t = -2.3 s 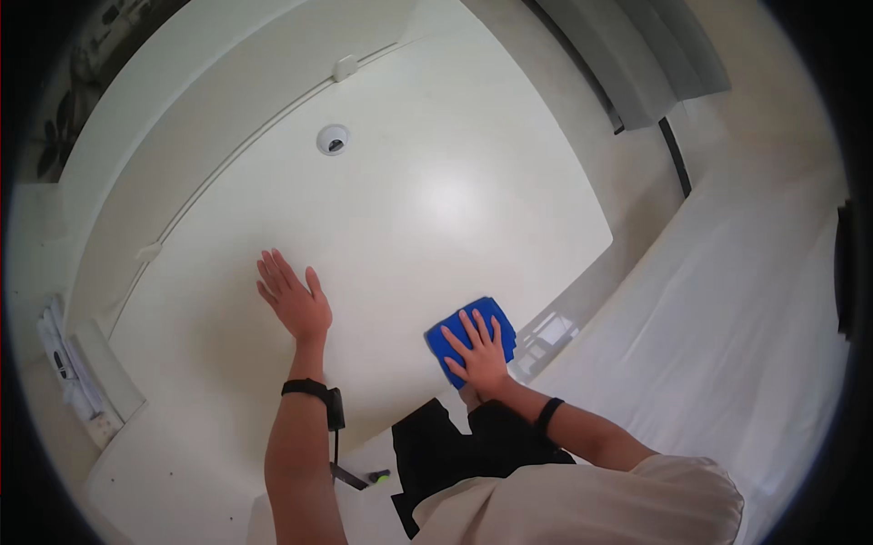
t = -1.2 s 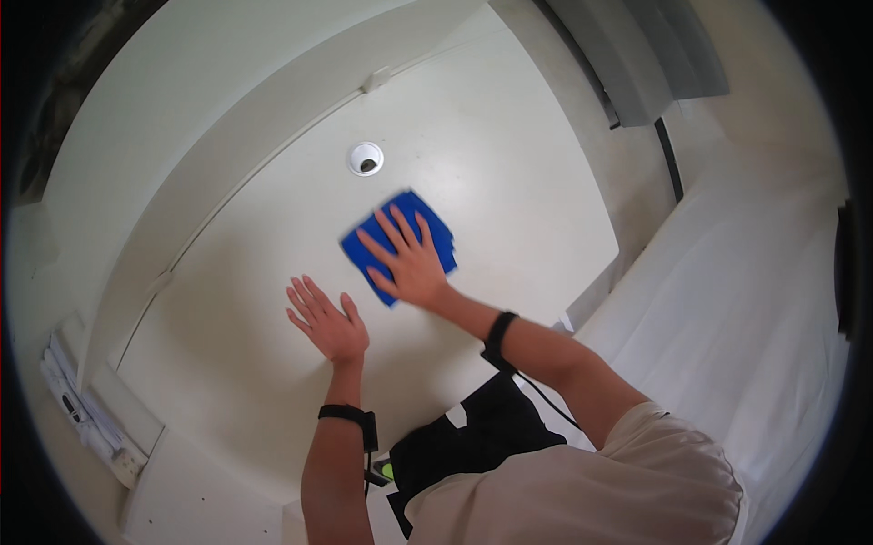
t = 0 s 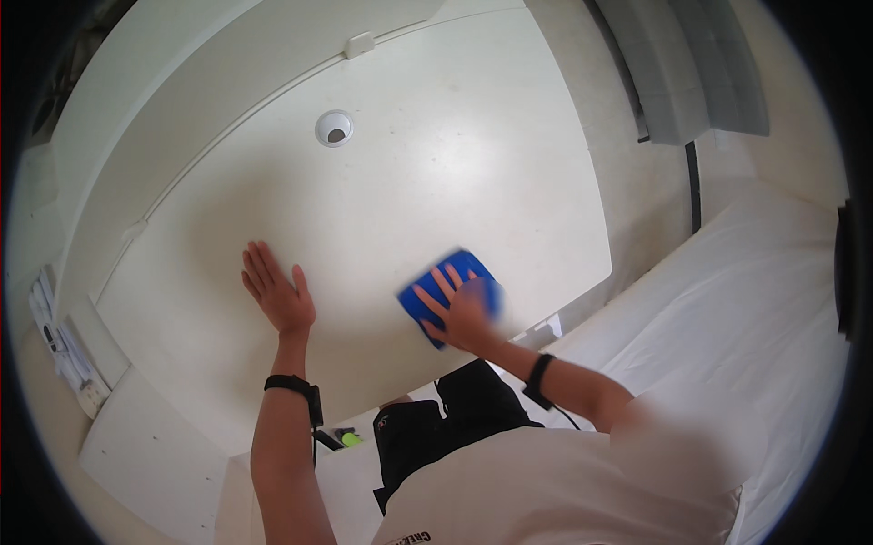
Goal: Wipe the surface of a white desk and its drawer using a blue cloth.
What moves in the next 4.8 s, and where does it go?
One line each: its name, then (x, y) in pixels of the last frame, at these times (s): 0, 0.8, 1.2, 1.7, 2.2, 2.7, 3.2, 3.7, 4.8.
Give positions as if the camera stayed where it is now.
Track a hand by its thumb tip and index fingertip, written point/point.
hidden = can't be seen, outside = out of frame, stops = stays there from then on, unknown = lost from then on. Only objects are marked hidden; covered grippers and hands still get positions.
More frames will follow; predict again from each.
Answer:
blue cloth: (449, 296) (319, 204) (425, 284) (289, 179) (247, 188) (319, 237) (346, 316) (258, 160) (252, 286)
left hand: (294, 265)/(260, 242) (286, 259)/(253, 237) (300, 288)/(270, 265) (275, 285)/(248, 266) (273, 184)/(248, 158) (350, 235)/(331, 210) (376, 313)/(352, 291) (289, 148)/(261, 122) (276, 272)/(244, 255)
right hand: (424, 322)/(415, 289) (293, 224)/(282, 192) (401, 299)/(394, 265) (263, 191)/(254, 158) (380, 178)/(370, 146) (387, 165)/(376, 137) (388, 159)/(380, 133) (385, 170)/(375, 139) (389, 165)/(381, 134)

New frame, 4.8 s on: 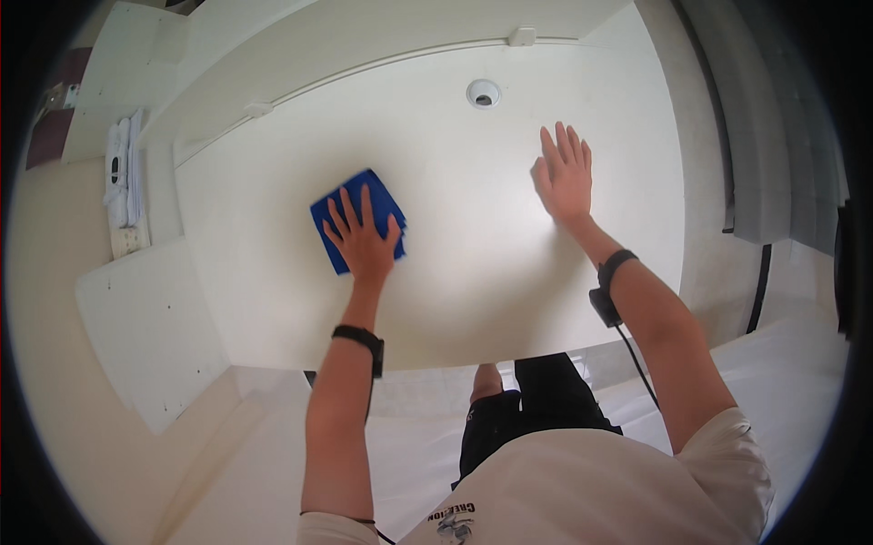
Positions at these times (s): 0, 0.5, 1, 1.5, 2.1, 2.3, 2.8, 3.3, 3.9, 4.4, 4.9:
blue cloth: (359, 221) (437, 127) (459, 333) (369, 204) (444, 165) (456, 263) (395, 311) (367, 127) (467, 267) (406, 301) (354, 123)
left hand: (389, 217)/(364, 187) (473, 133)/(457, 96) (493, 342)/(480, 311) (401, 203)/(377, 169) (478, 166)/(467, 134) (489, 265)/(481, 235) (417, 306)/(402, 281) (395, 113)/(376, 92) (500, 270)/(493, 239) (434, 300)/(419, 273) (381, 110)/(365, 86)

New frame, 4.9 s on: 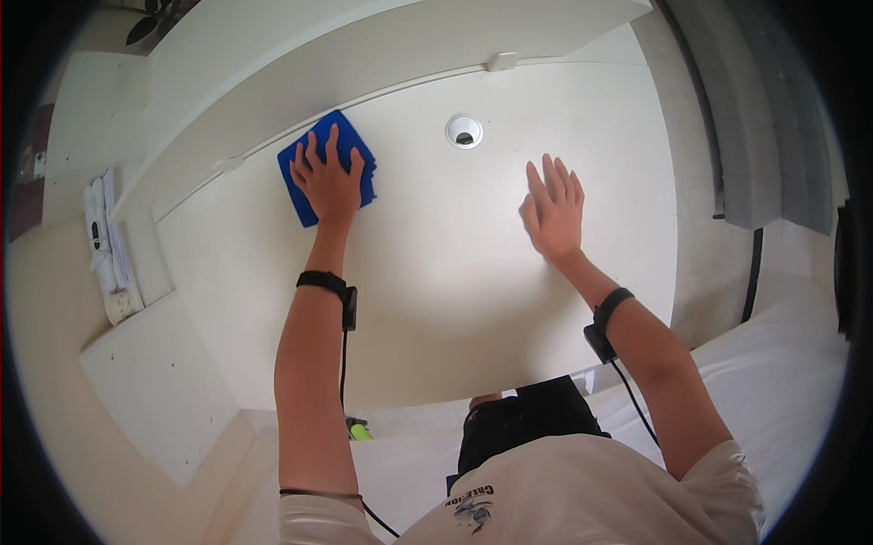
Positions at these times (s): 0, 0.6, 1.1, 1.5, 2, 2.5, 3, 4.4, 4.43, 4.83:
blue cloth: (327, 169) (431, 259) (436, 372) (373, 311) (397, 144) (460, 340) (393, 345) (425, 366) (418, 365) (322, 263)
left hand: (354, 151)/(333, 127) (465, 257)/(454, 224) (466, 369)/(454, 348) (399, 302)/(378, 278) (432, 134)/(416, 103) (493, 338)/(484, 311) (419, 339)/(402, 316) (453, 361)/(438, 339) (446, 358)/(430, 336) (348, 249)/(325, 225)
right hand: (532, 197)/(532, 164) (534, 190)/(533, 160) (512, 208)/(523, 171) (523, 215)/(526, 181) (519, 222)/(516, 189) (530, 212)/(523, 181) unknown

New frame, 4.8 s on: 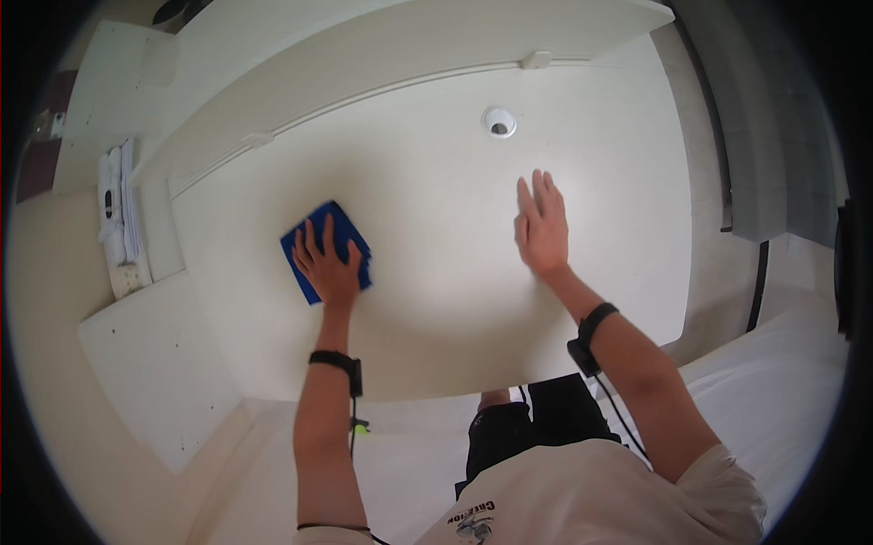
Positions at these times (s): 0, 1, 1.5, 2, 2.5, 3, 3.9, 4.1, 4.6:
blue cloth: (326, 252) (459, 354) (372, 296) (367, 142) (449, 304) (424, 353) (383, 150) (421, 185) (437, 352)
left hand: (352, 240)/(331, 215) (489, 354)/(482, 327) (400, 290)/(381, 263) (400, 136)/(384, 106) (482, 310)/(474, 277) (455, 353)/(441, 326) (416, 146)/(397, 112) (458, 187)/(446, 148) (470, 353)/(458, 326)

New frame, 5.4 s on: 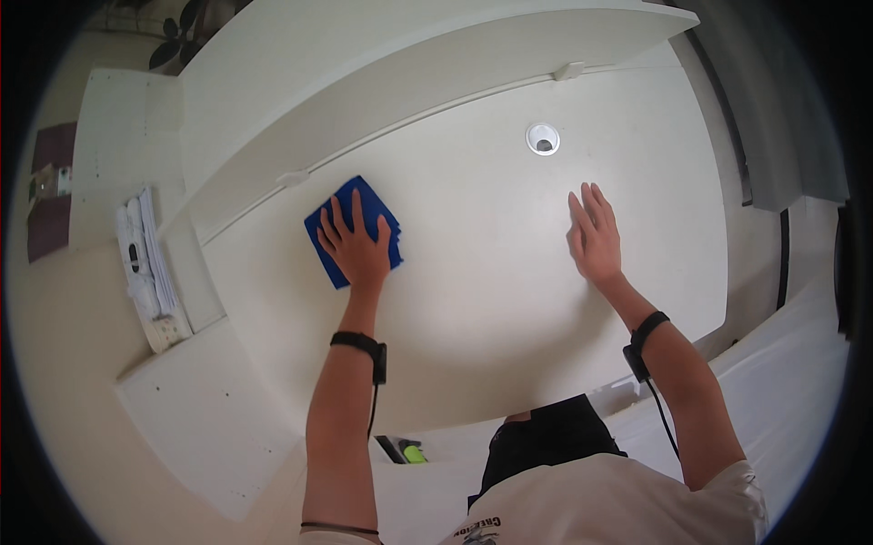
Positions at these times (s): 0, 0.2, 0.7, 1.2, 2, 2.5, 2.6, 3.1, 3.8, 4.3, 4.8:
blue cloth: (353, 232) (360, 198) (466, 333) (479, 380) (399, 176) (475, 363) (469, 372) (372, 318) (414, 215) (476, 379) (398, 334)
left hand: (380, 218)/(356, 192) (389, 182)/(365, 153) (498, 334)/(485, 305) (506, 376)/(492, 353) (431, 167)/(412, 134) (509, 362)/(498, 336) (502, 371)/(488, 347) (398, 307)/(374, 284) (449, 209)/(431, 174) (507, 382)/(499, 356) (427, 327)/(404, 302)
right hand: (579, 224)/(571, 196) (580, 223)/(573, 194) (570, 223)/(564, 194) (545, 233)/(541, 204) (525, 242)/(520, 210) (526, 229)/(519, 202) (527, 226)/(520, 198) (522, 229)/(519, 200) (530, 250)/(525, 220) (533, 238)/(528, 210) (533, 240)/(528, 212)

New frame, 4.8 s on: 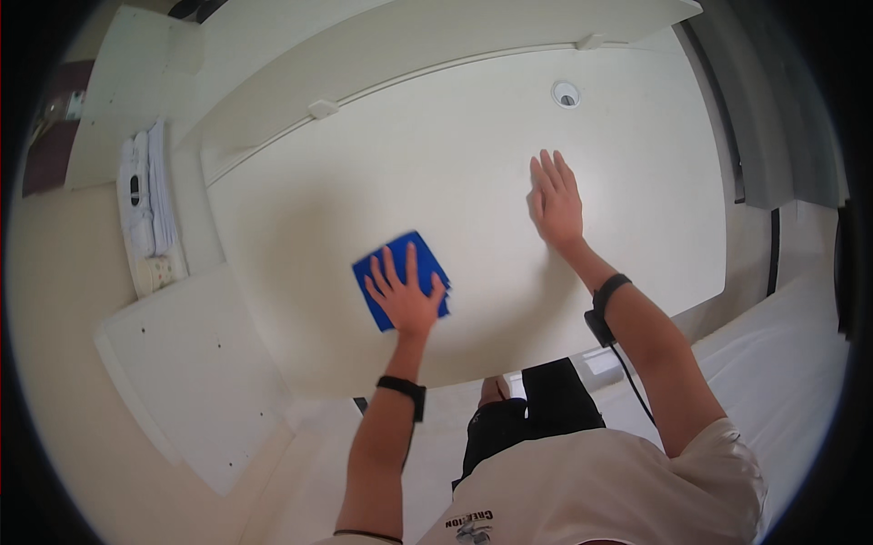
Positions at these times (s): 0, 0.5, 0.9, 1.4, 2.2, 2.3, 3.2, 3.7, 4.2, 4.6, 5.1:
blue cloth: (401, 281) (391, 147) (465, 243) (463, 272) (427, 287) (452, 326) (407, 185) (510, 274) (402, 208) (514, 289) (412, 163)
left hand: (430, 275)/(409, 245) (421, 135)/(400, 105) (502, 239)/(483, 206) (365, 284)/(336, 256) (361, 275)/(331, 243) (361, 273)/(331, 242) (358, 275)/(331, 245) stops
right hand: (539, 186)/(535, 158) (541, 209)/(537, 179) (551, 206)/(544, 175) (444, 298)/(437, 260) (397, 308)/(399, 275) (420, 344)/(427, 311) (376, 207)/(381, 168) (480, 291)/(491, 256) (374, 233)/(375, 195) (482, 304)/(498, 269) (379, 182)/(389, 143)

